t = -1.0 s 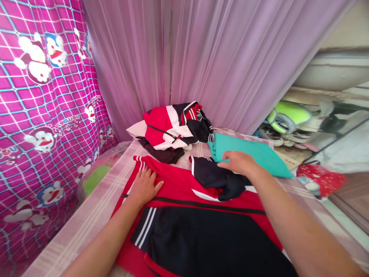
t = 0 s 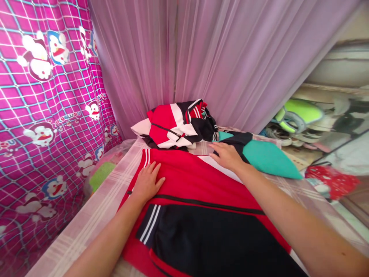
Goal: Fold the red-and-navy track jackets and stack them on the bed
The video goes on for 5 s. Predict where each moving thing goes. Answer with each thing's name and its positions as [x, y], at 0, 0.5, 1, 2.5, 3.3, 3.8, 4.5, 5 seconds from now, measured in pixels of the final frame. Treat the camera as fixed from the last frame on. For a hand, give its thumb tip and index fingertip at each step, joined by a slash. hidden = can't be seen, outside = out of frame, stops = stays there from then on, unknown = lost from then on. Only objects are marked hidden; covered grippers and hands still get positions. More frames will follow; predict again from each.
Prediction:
left hand: [163, 177]/[160, 165] [166, 178]/[161, 167] [166, 178]/[161, 166] [164, 178]/[159, 165] [164, 177]/[160, 163] [194, 200]/[190, 185] [182, 207]/[179, 189] [182, 207]/[178, 189]
right hand: [210, 153]/[208, 146] [215, 149]/[212, 148] [203, 165]/[202, 157] [261, 169]/[259, 164] [237, 201]/[232, 187] [236, 204]/[233, 190] stops

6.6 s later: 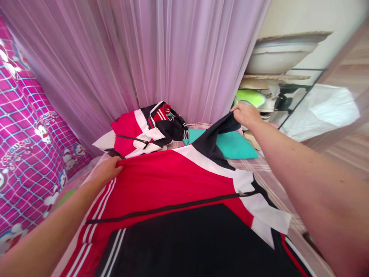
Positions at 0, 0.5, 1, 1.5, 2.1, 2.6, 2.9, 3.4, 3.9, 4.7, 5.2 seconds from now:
red, navy and white track jacket: [176, 208] [189, 228] [185, 220] [184, 224] [183, 223] [182, 222] [186, 220] [185, 218] [184, 219] [191, 221] [186, 220]
left hand: [121, 165]/[121, 165] [109, 200]/[116, 195] [110, 204]/[114, 203] [110, 207]/[111, 207] [112, 207]/[110, 207] [115, 191]/[113, 192] [117, 190]/[117, 184] [122, 181]/[120, 177] [130, 190]/[134, 187] [124, 198]/[131, 188] [116, 184]/[120, 182]
right hand: [236, 112]/[230, 113] [261, 180]/[261, 188] [218, 161]/[217, 158] unknown

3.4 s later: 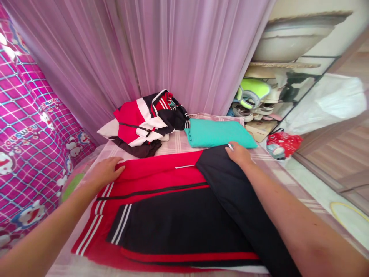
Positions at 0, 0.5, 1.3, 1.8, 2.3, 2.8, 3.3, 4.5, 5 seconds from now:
red, navy and white track jacket: [184, 200] [183, 200] [190, 201] [185, 200] [188, 207] [183, 203] [181, 206] [189, 205] [196, 210]
left hand: [126, 166]/[124, 163] [133, 174]/[137, 172] [128, 181]/[134, 172] [120, 169]/[124, 167] [155, 188]/[157, 174] [188, 231]/[185, 204] [219, 246]/[221, 249] [138, 192]/[133, 187] [108, 169]/[94, 159]
right hand: [226, 148]/[229, 144] [237, 165]/[234, 154] [266, 199]/[259, 192] [265, 197]/[258, 194] [242, 198]/[236, 196] [230, 183]/[224, 182] [233, 195]/[228, 192] [219, 164]/[221, 167] [227, 155]/[233, 161]

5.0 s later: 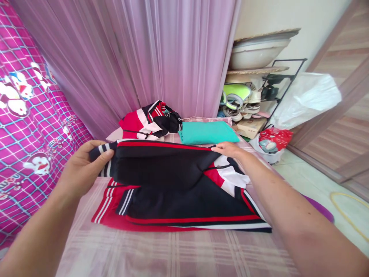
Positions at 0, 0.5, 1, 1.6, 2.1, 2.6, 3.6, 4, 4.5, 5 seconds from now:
left hand: [116, 151]/[108, 148] [123, 142]/[119, 135] [141, 162]/[141, 158] [150, 168]/[146, 159] [150, 168]/[147, 160] [151, 167]/[147, 160] [142, 186]/[143, 176] [141, 190]/[142, 179] stops
right hand: [209, 148]/[217, 154] [210, 146]/[214, 152] [184, 151]/[182, 148] [199, 156]/[202, 151] [178, 162]/[180, 154] [197, 164]/[200, 158] [183, 182]/[185, 173] [189, 181]/[192, 172] [201, 183]/[202, 173] [216, 177]/[219, 169]

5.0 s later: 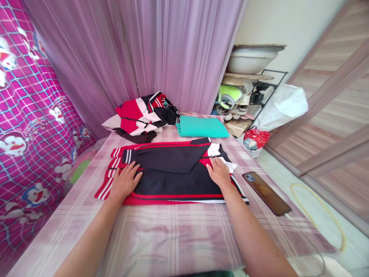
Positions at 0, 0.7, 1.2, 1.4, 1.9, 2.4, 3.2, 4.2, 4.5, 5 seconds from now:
left hand: [140, 173]/[140, 165] [140, 173]/[140, 165] [139, 173]/[140, 166] [139, 173]/[140, 166] [140, 174]/[140, 167] [134, 166]/[134, 159] [118, 155]/[119, 155] [149, 161]/[145, 151] [150, 161]/[147, 151] [127, 156]/[126, 151]
right hand: [208, 164]/[211, 158] [206, 153]/[209, 146] [208, 148]/[214, 146] [207, 143]/[212, 143] [209, 146]/[212, 143] [207, 151]/[208, 149] [207, 154]/[206, 154] [193, 143]/[194, 139] [177, 151]/[179, 145] [186, 152]/[185, 149]

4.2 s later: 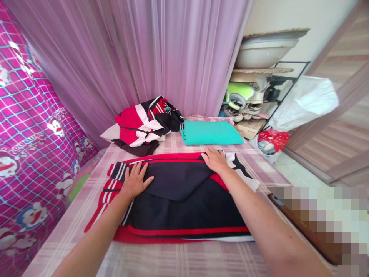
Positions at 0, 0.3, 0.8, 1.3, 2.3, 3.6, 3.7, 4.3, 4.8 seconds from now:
red, navy and white track jacket: [176, 196] [179, 197] [180, 196] [186, 197] [182, 199] [179, 191] stops
left hand: [151, 176]/[147, 163] [152, 176]/[149, 164] [126, 173]/[125, 166] [137, 199]/[131, 197] [129, 193]/[129, 177] [125, 189]/[124, 173] [123, 188]/[123, 172] [116, 177]/[112, 163] [122, 188]/[121, 176]
right hand: [201, 154]/[201, 148] [183, 163]/[185, 156] [193, 164]/[192, 160] [204, 179]/[200, 178] [228, 186]/[223, 185] [247, 195]/[241, 194] [255, 203]/[248, 200] [273, 204]/[265, 200] [273, 218]/[259, 213]

